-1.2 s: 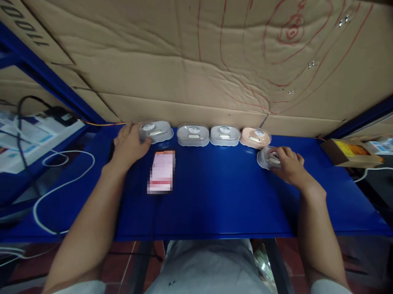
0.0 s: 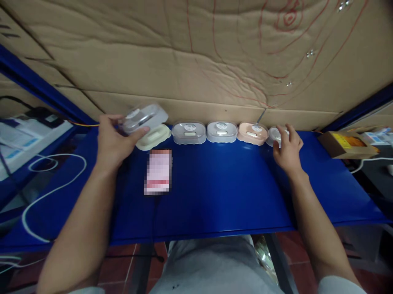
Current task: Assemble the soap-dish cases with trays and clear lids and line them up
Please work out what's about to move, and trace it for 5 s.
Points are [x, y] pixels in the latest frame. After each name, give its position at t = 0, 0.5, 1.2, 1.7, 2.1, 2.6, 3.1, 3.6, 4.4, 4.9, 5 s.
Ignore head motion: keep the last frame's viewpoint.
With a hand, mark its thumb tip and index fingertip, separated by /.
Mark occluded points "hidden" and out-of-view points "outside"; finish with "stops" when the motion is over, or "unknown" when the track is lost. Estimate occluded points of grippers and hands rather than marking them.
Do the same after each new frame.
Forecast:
grey slotted soap tray: [144, 120] [152, 133] [188, 141] [211, 176] [213, 175] [222, 169] [233, 180] [220, 161] [202, 166] [208, 172] [207, 172]
clear lid with sticker: [142, 116] [151, 129] [186, 135] [223, 155] [221, 151] [221, 151] [221, 151] [221, 151] [227, 152] [214, 163] [206, 165]
cream soap dish base: [154, 137] [154, 137] [154, 137] [154, 137] [154, 137] [213, 195] [202, 165] [199, 168] hidden hidden hidden
left hand: [147, 129]/[123, 119] [160, 144]/[139, 124] [187, 158]/[175, 130] [205, 194]/[205, 155] [210, 191]/[208, 157] [208, 203]/[205, 177] [191, 171]/[197, 158] [192, 152]/[204, 153] [192, 154]/[200, 156] [197, 157]/[207, 159] [197, 158]/[208, 159]
right hand: [274, 143]/[275, 127] [247, 156]/[242, 143] [232, 173]/[233, 146] [232, 171]/[231, 152] [230, 178]/[224, 161] [228, 185]/[224, 177] [226, 186]/[222, 178] [227, 182]/[220, 170] [232, 164]/[232, 147] [228, 173]/[223, 159] [224, 179]/[219, 162]

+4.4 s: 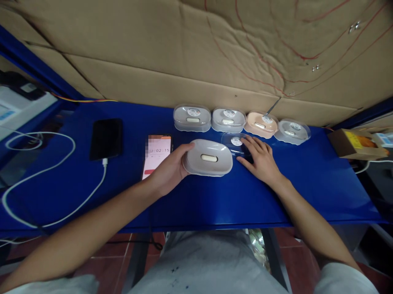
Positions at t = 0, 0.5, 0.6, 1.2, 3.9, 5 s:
grey slotted soap tray: [208, 158] [215, 165] [214, 165] [210, 160] hidden [189, 118]
clear lid with sticker: [236, 145] [226, 157] [217, 158] [210, 156] hidden [188, 113]
grey slotted soap tray: [192, 120] [192, 120] [192, 120] [192, 120] [188, 121] [208, 177]
clear lid with sticker: [192, 115] [192, 115] [192, 115] [192, 115] [188, 116] [208, 173]
left hand: [196, 143]/[204, 146] [202, 148]/[212, 150] [202, 148]/[212, 151] [200, 148]/[204, 146] unknown
right hand: [238, 157]/[239, 139] [234, 168]/[230, 152] [230, 173]/[226, 155] [223, 181]/[224, 157] [191, 134]/[185, 113] [216, 191]/[209, 172]

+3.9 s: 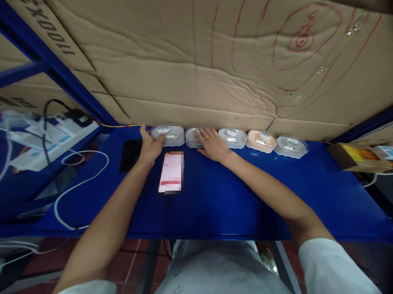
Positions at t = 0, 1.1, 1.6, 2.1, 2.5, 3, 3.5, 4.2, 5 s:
grey slotted soap tray: [196, 139] [214, 186] [215, 186] [216, 186] [220, 188] [218, 185] [221, 182] [222, 177] [223, 177]
clear lid with sticker: [196, 135] [214, 183] [214, 182] [217, 183] [227, 160] [229, 156] stops
cream soap dish base: hidden hidden hidden hidden hidden hidden [215, 205] [227, 223] [216, 211]
right hand: [199, 150]/[194, 133] [222, 200]/[215, 182] [221, 200]/[214, 182] [222, 203]/[215, 181] [229, 173]/[228, 157] [227, 191]/[222, 180] [223, 200]/[222, 187] [224, 194]/[220, 178] [218, 236]/[221, 211]

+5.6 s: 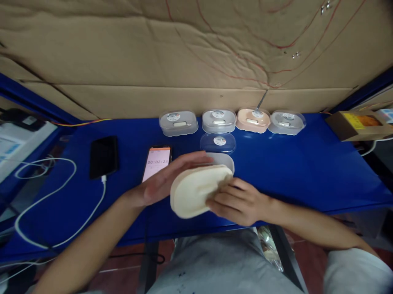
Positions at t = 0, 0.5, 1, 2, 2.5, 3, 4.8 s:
grey slotted soap tray: [221, 162] [210, 167] [205, 169] [195, 160] [174, 146] [200, 165] [126, 117]
clear lid with sticker: [218, 143] [218, 143] [218, 143] [218, 143] [216, 155] [208, 150] [123, 110]
cream soap dish base: [200, 190] [166, 138] [187, 155] hidden hidden hidden hidden
left hand: [155, 187]/[205, 158] [130, 128]/[155, 116] [174, 142]/[195, 142] [174, 147]/[188, 147] [149, 135]/[160, 135] [183, 145]/[195, 151] [113, 115]/[109, 110]
right hand: [211, 209]/[207, 207] [212, 187]/[205, 174] [217, 186]/[202, 181] [215, 179]/[206, 159] [216, 170]/[214, 152] [225, 172]/[219, 147] [223, 161]/[221, 136]

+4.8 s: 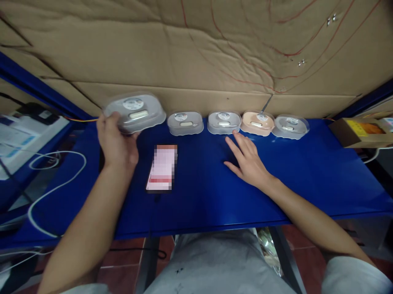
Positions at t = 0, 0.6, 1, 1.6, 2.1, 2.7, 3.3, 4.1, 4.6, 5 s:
grey slotted soap tray: [136, 115] [151, 126] [156, 125] [186, 124] stops
clear lid with sticker: [133, 108] [151, 120] [157, 120] [188, 120] stops
grey slotted soap tray: [224, 124] [225, 124] [227, 138] [214, 161] [216, 177] [214, 174] [227, 162] [215, 175] [221, 157] [212, 157]
clear lid with sticker: [224, 119] [225, 120] [228, 135] [215, 158] [220, 147] [222, 144] stops
cream soap dish base: hidden hidden hidden hidden hidden hidden [210, 191] [183, 133] [196, 148] hidden
left hand: [124, 112]/[120, 108] [138, 120]/[140, 119] [146, 120]/[140, 116] [188, 149]/[183, 126] [210, 200]/[216, 163] [213, 192]/[214, 158] [197, 207]/[211, 173] [177, 139]/[173, 121] [189, 145]/[200, 141] [196, 156]/[204, 148]
right hand: [226, 161]/[225, 137] [229, 146]/[230, 125] [228, 149]/[229, 131] [219, 176]/[213, 156] [224, 159]/[222, 148] [217, 198]/[215, 180] [229, 179]/[233, 170] [216, 195]/[211, 180] [226, 178]/[213, 172] [220, 177]/[207, 167]

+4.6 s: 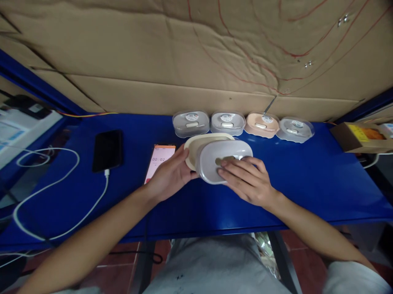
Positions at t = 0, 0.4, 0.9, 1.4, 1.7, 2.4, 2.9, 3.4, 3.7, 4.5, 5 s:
grey slotted soap tray: [225, 161] [216, 160] [209, 160] [191, 142] [210, 163] [184, 138] [205, 160] [207, 162] [206, 162] [212, 165] [212, 166]
clear lid with sticker: [225, 146] [225, 146] [226, 148] [226, 149] [223, 152] [217, 159] [240, 151] [211, 159] [211, 160] [215, 168] [213, 169]
cream soap dish base: [198, 149] hidden hidden hidden [210, 145] hidden hidden hidden hidden hidden hidden
left hand: [191, 146]/[202, 142] [198, 159]/[206, 150] [194, 162]/[199, 146] [168, 130]/[178, 129] [187, 153]/[199, 145] [159, 130]/[173, 128] [187, 145]/[198, 147] [193, 148]/[205, 152] [201, 158]/[205, 151] [213, 183]/[208, 152] [207, 172]/[209, 152]
right hand: [227, 182]/[216, 176] [222, 180]/[209, 170] [221, 178]/[227, 151] [224, 165]/[223, 145] [231, 173]/[233, 141] [225, 169]/[218, 156] [253, 140]/[248, 141] [223, 179]/[213, 165] [220, 182]/[212, 172] [221, 181]/[213, 168] [223, 181]/[213, 172]

